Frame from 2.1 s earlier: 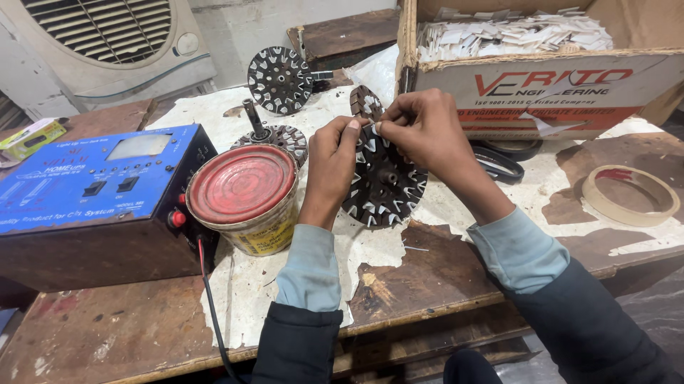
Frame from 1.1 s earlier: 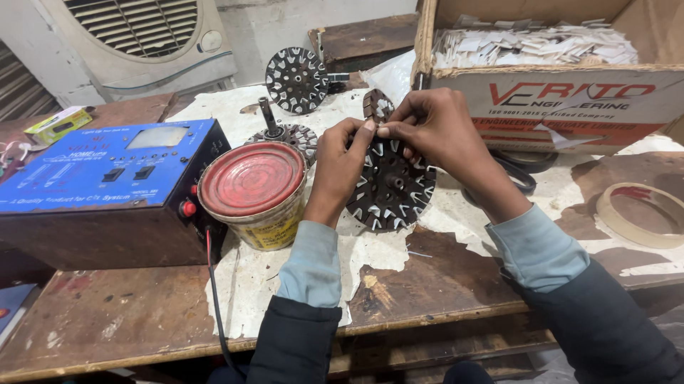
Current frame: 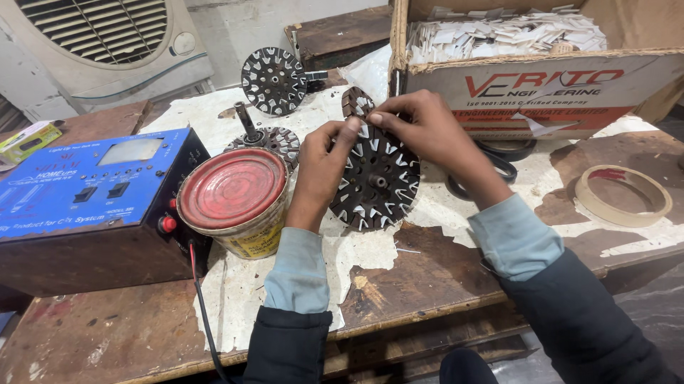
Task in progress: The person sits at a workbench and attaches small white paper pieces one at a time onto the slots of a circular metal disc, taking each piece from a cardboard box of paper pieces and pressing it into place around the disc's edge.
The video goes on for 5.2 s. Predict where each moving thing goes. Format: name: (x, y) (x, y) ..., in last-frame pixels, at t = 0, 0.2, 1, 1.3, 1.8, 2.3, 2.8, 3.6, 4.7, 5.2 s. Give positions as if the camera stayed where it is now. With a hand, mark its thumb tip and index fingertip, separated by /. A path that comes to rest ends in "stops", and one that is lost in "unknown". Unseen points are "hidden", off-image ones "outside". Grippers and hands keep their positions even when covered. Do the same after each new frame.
left hand: (355, 123)/(358, 130) (363, 127)/(358, 131) (367, 133)/(356, 131) (337, 116)/(351, 130) (337, 116)/(348, 135) (339, 115)/(348, 139) (342, 115)/(345, 105) (343, 114)/(347, 118) (349, 121)/(346, 114) (349, 120)/(348, 113)
right hand: (375, 118)/(373, 115) (375, 132)/(367, 123) (483, 20)/(494, 15) (486, 72)/(481, 56) (485, 72)/(482, 53) (469, 60)/(506, 35) (418, 57)/(410, 59) (367, 117)/(362, 108) (372, 118)/(365, 102) (374, 116)/(365, 107)

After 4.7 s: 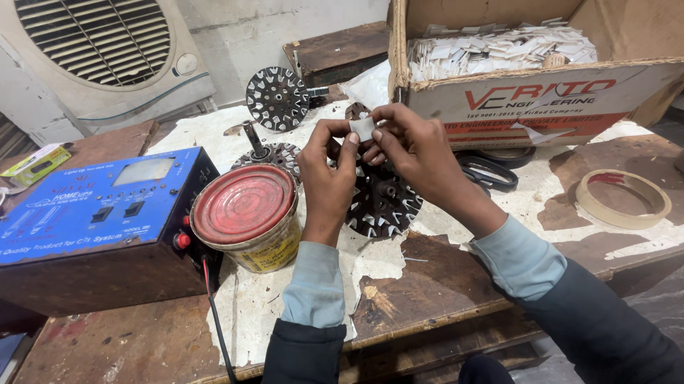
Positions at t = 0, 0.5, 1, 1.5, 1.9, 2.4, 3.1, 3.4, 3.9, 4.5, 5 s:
small white paper piece: (362, 128) (364, 131) (368, 137) (363, 139) (369, 142) (362, 136) (388, 139) (391, 141) (390, 146) (383, 143) (382, 151)
left hand: (355, 135)/(352, 130) (356, 135)/(354, 128) (357, 143)/(362, 136) (356, 143)/(360, 140) (359, 141)/(363, 135) (356, 140)/(358, 136) (353, 137)/(359, 140) (356, 140)/(367, 141) (368, 142)/(375, 147) (367, 146)/(377, 148) (363, 147)/(379, 147)
right hand: (377, 133)/(370, 118) (379, 130)/(371, 122) (382, 141)/(379, 133) (378, 149)/(371, 135) (374, 150)/(375, 136) (375, 155)/(367, 133) (396, 137)/(400, 138) (399, 142)/(402, 144) (395, 142)/(398, 149) (386, 142)/(389, 148) (387, 150)/(384, 147)

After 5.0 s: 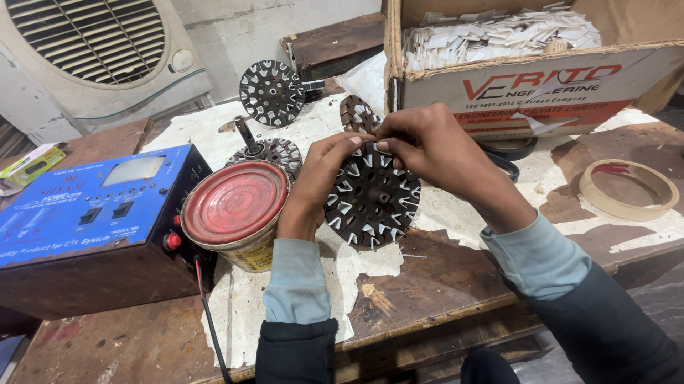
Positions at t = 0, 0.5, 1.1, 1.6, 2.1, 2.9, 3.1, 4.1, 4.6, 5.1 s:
left hand: (356, 141)/(374, 141) (354, 134)/(374, 140) (353, 135)/(375, 142) (355, 136)/(376, 141) (355, 135)/(375, 142) (353, 134)/(369, 138) (352, 134)/(369, 139) (355, 133)/(368, 136) (368, 152)/(357, 140) (368, 157)/(348, 146)
right hand: (382, 144)/(378, 140) (383, 152)/(376, 142) (383, 154)/(377, 118) (381, 150)/(374, 121) (384, 136)/(387, 135) (385, 137)/(374, 135) (384, 137)/(376, 136) (487, 56)/(477, 47) (491, 49)/(495, 37) (487, 39)/(492, 26)

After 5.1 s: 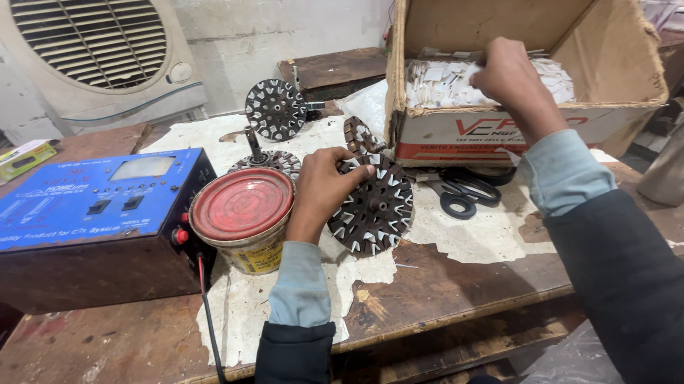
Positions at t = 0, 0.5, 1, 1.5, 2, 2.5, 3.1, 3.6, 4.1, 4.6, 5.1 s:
small white paper piece: hidden hidden (366, 150) (373, 145) (372, 160) (370, 157) (364, 159) (387, 155) (383, 159) (387, 153) (381, 153)
left hand: (371, 170)/(351, 160) (359, 159)/(352, 133) (358, 152)/(356, 141) (365, 150)/(359, 142) (366, 159)/(366, 152) (362, 161)/(361, 154) (361, 165)/(355, 165) (356, 148)/(355, 131) (340, 139)/(341, 170) (361, 148)/(369, 163) (370, 154)/(367, 168)
right hand: (476, 78)/(480, 68) (397, 115)/(395, 108) (376, 154)/(371, 140) (383, 153)/(380, 136) (386, 158)/(377, 153) (376, 172)/(371, 144) (382, 176)/(372, 153) (391, 158)/(389, 155) (392, 160)/(389, 162) (393, 155)/(394, 158) (390, 153)/(391, 159)

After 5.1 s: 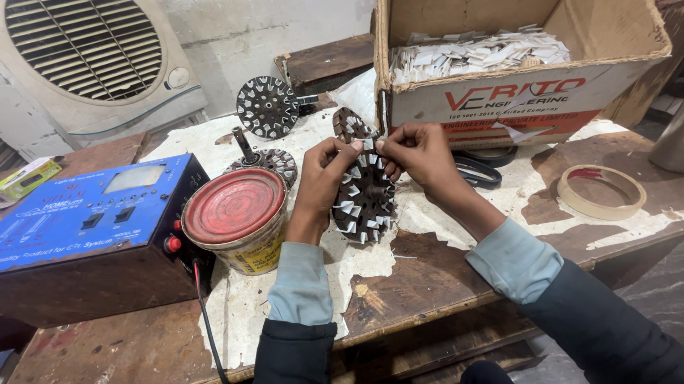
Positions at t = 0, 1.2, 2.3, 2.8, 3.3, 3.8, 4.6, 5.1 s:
left hand: (357, 146)/(355, 160) (355, 156)/(352, 157) (341, 135)/(342, 132) (351, 148)/(350, 142) (351, 147)/(351, 142) (351, 149)/(349, 142) (350, 147)/(345, 140) (356, 142)/(358, 134)
right hand: (379, 143)/(381, 149) (378, 152)/(383, 139) (482, 41)/(511, 30) (472, 85)/(467, 70) (457, 86)/(454, 73) (455, 86)/(453, 72) (480, 54)/(479, 46) (456, 42)/(454, 45)

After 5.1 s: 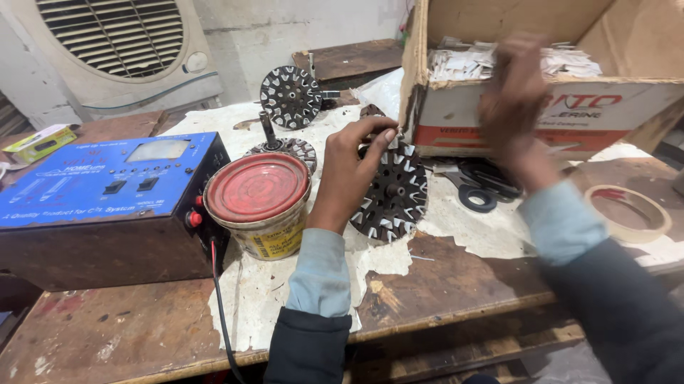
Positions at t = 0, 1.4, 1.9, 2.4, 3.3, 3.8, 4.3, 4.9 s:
slotted metal stator disc: (388, 191) (393, 189) (393, 189) (388, 190) (400, 179) (397, 188) stops
small white paper piece: hidden (388, 131) (391, 140) (419, 142) (425, 136) (399, 140) (382, 144) (381, 145)
left hand: (391, 135)/(393, 127) (373, 133)/(375, 132) (380, 141)/(378, 138) (381, 127)/(362, 114) (385, 147)/(385, 132) (386, 139)/(370, 139) (387, 145)/(386, 142) (384, 148)/(385, 142)
right hand: (503, 45)/(500, 48) (393, 149)/(388, 118) (396, 149)/(394, 131) (423, 141)/(423, 140) (428, 137)/(427, 139) (404, 143)/(407, 147) (401, 146)/(406, 144) (399, 143)/(401, 145)

